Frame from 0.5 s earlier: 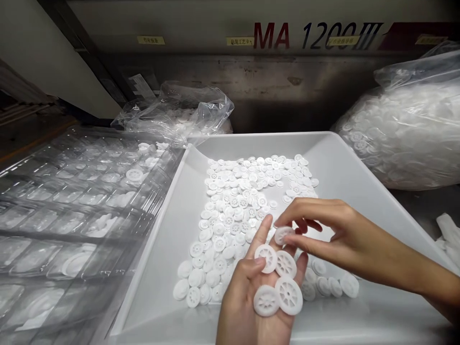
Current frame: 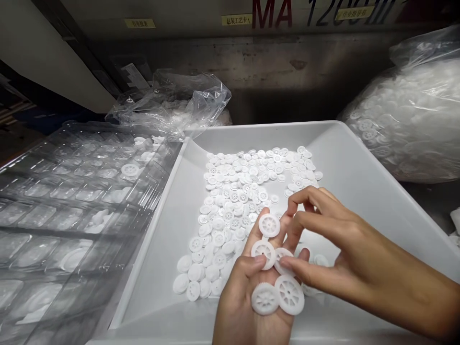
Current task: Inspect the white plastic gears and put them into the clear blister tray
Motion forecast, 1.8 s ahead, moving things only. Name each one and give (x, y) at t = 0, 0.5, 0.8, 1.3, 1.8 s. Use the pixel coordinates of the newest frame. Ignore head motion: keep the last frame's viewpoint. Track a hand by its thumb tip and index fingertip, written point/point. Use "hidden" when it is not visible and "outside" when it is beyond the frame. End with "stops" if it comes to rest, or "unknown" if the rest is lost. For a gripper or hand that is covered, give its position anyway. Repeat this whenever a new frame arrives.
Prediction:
small handful of white plastic gears: (275, 266) (274, 265) (272, 262) (272, 260) (267, 261)
left hand: (266, 243)/(263, 218) (261, 243)/(260, 219) (262, 247)/(259, 219) (257, 246)/(264, 216) (253, 242)/(259, 216)
right hand: (281, 254)/(289, 253) (294, 234)/(293, 230) (281, 279)/(275, 275) (308, 291)/(288, 278) (303, 260)/(286, 245)

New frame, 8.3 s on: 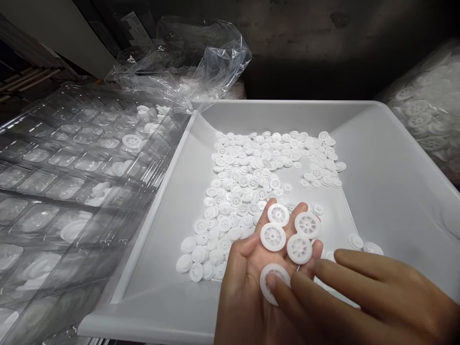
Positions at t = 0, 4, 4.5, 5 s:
small handful of white plastic gears: (286, 246) hidden hidden (409, 328)

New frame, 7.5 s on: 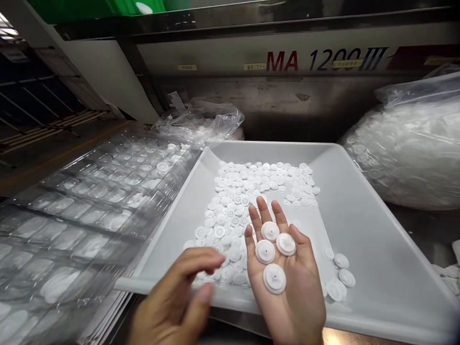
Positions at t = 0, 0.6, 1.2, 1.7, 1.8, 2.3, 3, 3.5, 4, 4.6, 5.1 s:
small handful of white plastic gears: (274, 254) (271, 252) (272, 247) (273, 250) (274, 251) (276, 252) (275, 249) (275, 249) (238, 239) (238, 247) (272, 255)
left hand: (221, 273)/(230, 262) (271, 277)/(264, 239) (258, 260)/(250, 220) (255, 254)/(245, 221) (247, 248)/(241, 223) (230, 233)/(231, 226) (235, 238)/(232, 224) (241, 239)/(237, 224) (233, 230)/(253, 221) (238, 234)/(255, 209) (274, 247)/(268, 205)
right hand: (287, 221)/(275, 204) (298, 223)/(272, 197) (300, 229)/(276, 197) (305, 233)/(274, 198) (305, 233)/(275, 197) (301, 238)/(279, 197) (280, 226)/(279, 191) (311, 234)/(281, 197) (239, 236)/(230, 211) (262, 262)/(249, 244) (297, 229)/(270, 202)

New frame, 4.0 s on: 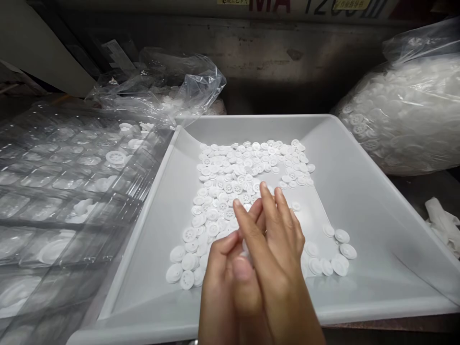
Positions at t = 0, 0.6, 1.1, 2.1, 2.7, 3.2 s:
small handful of white plastic gears: (247, 249) (249, 261) (303, 270) (308, 275) (317, 282) (322, 277)
left hand: (237, 236)/(259, 219) (246, 243)/(261, 203) (305, 259)/(293, 203) (237, 244)/(242, 207) (228, 256)/(224, 207) (257, 260)/(259, 220)
right hand: (250, 248)/(229, 212) (277, 267)/(261, 251) (316, 222)/(285, 194) (354, 225)/(301, 183) (362, 229)/(321, 186) (364, 229)/(329, 190)

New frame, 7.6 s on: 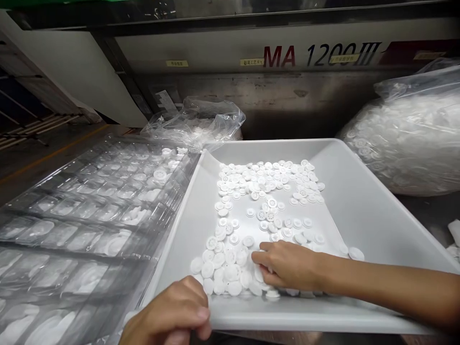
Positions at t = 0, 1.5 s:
large handful of white plastic gears: (264, 275) (276, 257)
left hand: (203, 284)/(210, 269) (260, 230)/(263, 214)
right hand: (259, 279)/(263, 272) (279, 242)/(265, 230)

